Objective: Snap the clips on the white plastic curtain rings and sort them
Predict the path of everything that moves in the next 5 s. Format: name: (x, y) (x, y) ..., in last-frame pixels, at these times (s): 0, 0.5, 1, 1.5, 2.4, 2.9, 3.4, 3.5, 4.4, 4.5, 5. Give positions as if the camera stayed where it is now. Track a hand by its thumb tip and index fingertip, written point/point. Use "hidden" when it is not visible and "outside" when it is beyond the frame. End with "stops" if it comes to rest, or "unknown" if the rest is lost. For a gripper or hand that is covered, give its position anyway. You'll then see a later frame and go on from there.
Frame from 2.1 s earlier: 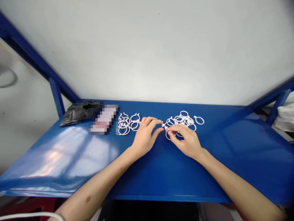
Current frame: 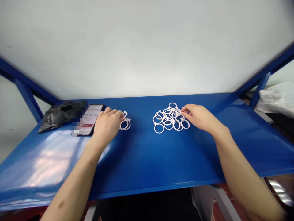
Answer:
white plastic curtain ring: (124, 115) (151, 125) (155, 119) (155, 129) (169, 111) (187, 111) (187, 111) (188, 111) (185, 112) stops
white plastic curtain ring: (124, 125) (124, 125) (124, 125) (124, 125) (124, 125) (124, 125) (125, 124) (126, 124) (128, 119) (129, 119) (150, 131)
left hand: (123, 117)/(122, 120) (151, 132)/(150, 134) (149, 129)/(151, 125) (157, 137)/(153, 134) (143, 123)/(142, 121) (127, 119)/(127, 120) (124, 121)/(126, 118) (124, 119)/(127, 118) (125, 116)/(128, 112) (125, 114)/(128, 109) (147, 126)/(149, 122)
right hand: (182, 113)/(182, 113) (152, 131)/(150, 124) (160, 124)/(156, 115) (159, 126)/(152, 118) (170, 113)/(168, 107) (186, 114)/(189, 117) (190, 109)/(192, 112) (189, 107)/(192, 107) (185, 108)/(183, 107) (185, 108)/(184, 107) (154, 130)/(152, 122)

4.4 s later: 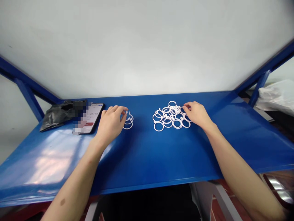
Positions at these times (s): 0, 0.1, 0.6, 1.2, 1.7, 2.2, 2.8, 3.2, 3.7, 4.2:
white plastic curtain ring: (128, 118) (129, 117) (150, 128) (151, 130) (152, 130) (166, 116) hidden hidden hidden hidden
white plastic curtain ring: (128, 125) (128, 125) (128, 125) (128, 125) (128, 125) (129, 124) (154, 128) (152, 130) (150, 126) (149, 129)
left hand: (125, 114)/(128, 111) (125, 113)/(128, 108) (146, 125)/(149, 120) (148, 129)/(151, 131) (151, 130)/(153, 129) (128, 119)/(127, 122) (150, 127)/(149, 126) (149, 129)/(152, 132) (148, 125)/(148, 127) (144, 124)/(147, 123)
right hand: (184, 107)/(183, 106) (184, 106)/(183, 106) (154, 128)/(151, 120) (154, 132)/(151, 134) (155, 129)/(153, 129) (164, 115)/(163, 117) (156, 126)/(154, 125) (156, 131)/(153, 134) (155, 129)/(149, 127) (158, 123)/(154, 123)

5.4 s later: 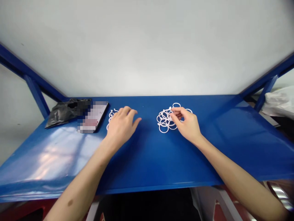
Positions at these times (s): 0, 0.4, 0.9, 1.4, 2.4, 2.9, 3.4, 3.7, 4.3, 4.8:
white plastic curtain ring: hidden hidden (115, 121) (157, 128) (156, 132) (169, 107) (169, 110) hidden hidden hidden
white plastic curtain ring: hidden hidden hidden (118, 118) (118, 118) (118, 115) (120, 119) (142, 122) (153, 129) (159, 124)
left hand: (139, 119)/(136, 115) (125, 122)/(124, 118) (119, 121)/(120, 119) (159, 133)/(155, 131) (152, 129)/(154, 134) (119, 113)/(118, 110) (116, 114)/(118, 114) (138, 117)/(140, 115) (152, 125)/(151, 116) (149, 123)/(147, 112)
right hand: (170, 114)/(170, 111) (172, 114)/(171, 110) (159, 128)/(158, 127) (153, 139)/(154, 131) (160, 135)/(154, 135) (170, 104)/(168, 103) (172, 104)/(170, 105) (155, 127)/(152, 117) (156, 130)/(153, 130) (161, 123)/(157, 123)

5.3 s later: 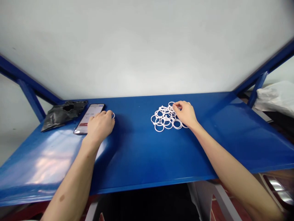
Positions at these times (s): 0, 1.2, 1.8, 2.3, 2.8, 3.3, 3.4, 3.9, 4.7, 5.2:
white plastic curtain ring: (111, 115) (151, 127) (150, 123) (149, 130) (176, 108) hidden hidden hidden hidden hidden
white plastic curtain ring: (105, 128) (105, 128) (105, 128) (105, 128) (109, 126) (119, 122) (122, 120) (143, 139) (143, 144) (139, 142)
white plastic curtain ring: (106, 130) (106, 130) (106, 130) (106, 130) (109, 129) (122, 122) (124, 121) (145, 131) (145, 134) (145, 135)
left hand: (112, 118)/(112, 116) (151, 128)/(149, 123) (146, 122)/(148, 125) (145, 128)/(147, 134) (106, 122)/(114, 118) (118, 116)/(122, 114) (120, 114)/(125, 112) (143, 125)/(146, 124) (147, 130)/(146, 127) (148, 128)/(145, 128)
right hand: (174, 106)/(173, 107) (154, 123)/(153, 123) (153, 125)/(151, 119) (153, 131)/(148, 129) (174, 107)/(172, 107) (173, 107)/(173, 109) (168, 110)/(168, 113) (144, 140)/(145, 125) (146, 138)/(146, 136) (145, 141)/(142, 138)

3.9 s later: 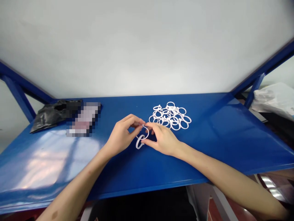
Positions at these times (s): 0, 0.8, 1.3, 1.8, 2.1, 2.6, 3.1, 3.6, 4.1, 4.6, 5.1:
white plastic curtain ring: (140, 142) (140, 146) (137, 144) (142, 145) (148, 139) (151, 131) (154, 129) (146, 127) (147, 130) (163, 116) (174, 114)
white plastic curtain ring: (143, 133) (143, 136) (143, 136) (142, 135) (141, 134) (142, 142) (139, 135) (137, 129) stops
left hand: (141, 126)/(143, 125) (145, 131)/(144, 128) (146, 129)/(143, 129) (146, 130)/(142, 130) (142, 128)/(141, 127) (143, 136)/(146, 134) (155, 140)/(150, 131) (145, 124)/(145, 121) (145, 126)/(149, 128) (140, 125)/(140, 119) (133, 126)/(134, 125)
right hand: (142, 141)/(143, 126) (144, 140)/(143, 137) (142, 143)/(139, 139) (143, 140)/(141, 138) (149, 131)/(148, 132) (156, 125)/(155, 129) (157, 125)/(160, 125) (154, 128)/(147, 122) (151, 129)/(152, 132) (160, 117)/(158, 117) (172, 115)/(171, 116)

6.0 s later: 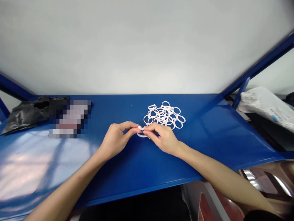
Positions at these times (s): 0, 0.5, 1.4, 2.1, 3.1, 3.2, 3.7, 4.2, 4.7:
white plastic curtain ring: (142, 132) (143, 135) (177, 111) hidden hidden hidden hidden hidden hidden
left hand: (140, 127)/(140, 130) (138, 131)/(141, 137) (126, 120)/(125, 114) stops
right hand: (145, 132)/(144, 131) (147, 136)/(142, 138) (176, 109)/(176, 109) (158, 116)/(160, 102) (154, 118)/(156, 104) (155, 117)/(158, 103) (152, 122)/(153, 105) (152, 121)/(154, 110) (153, 119)/(155, 108)

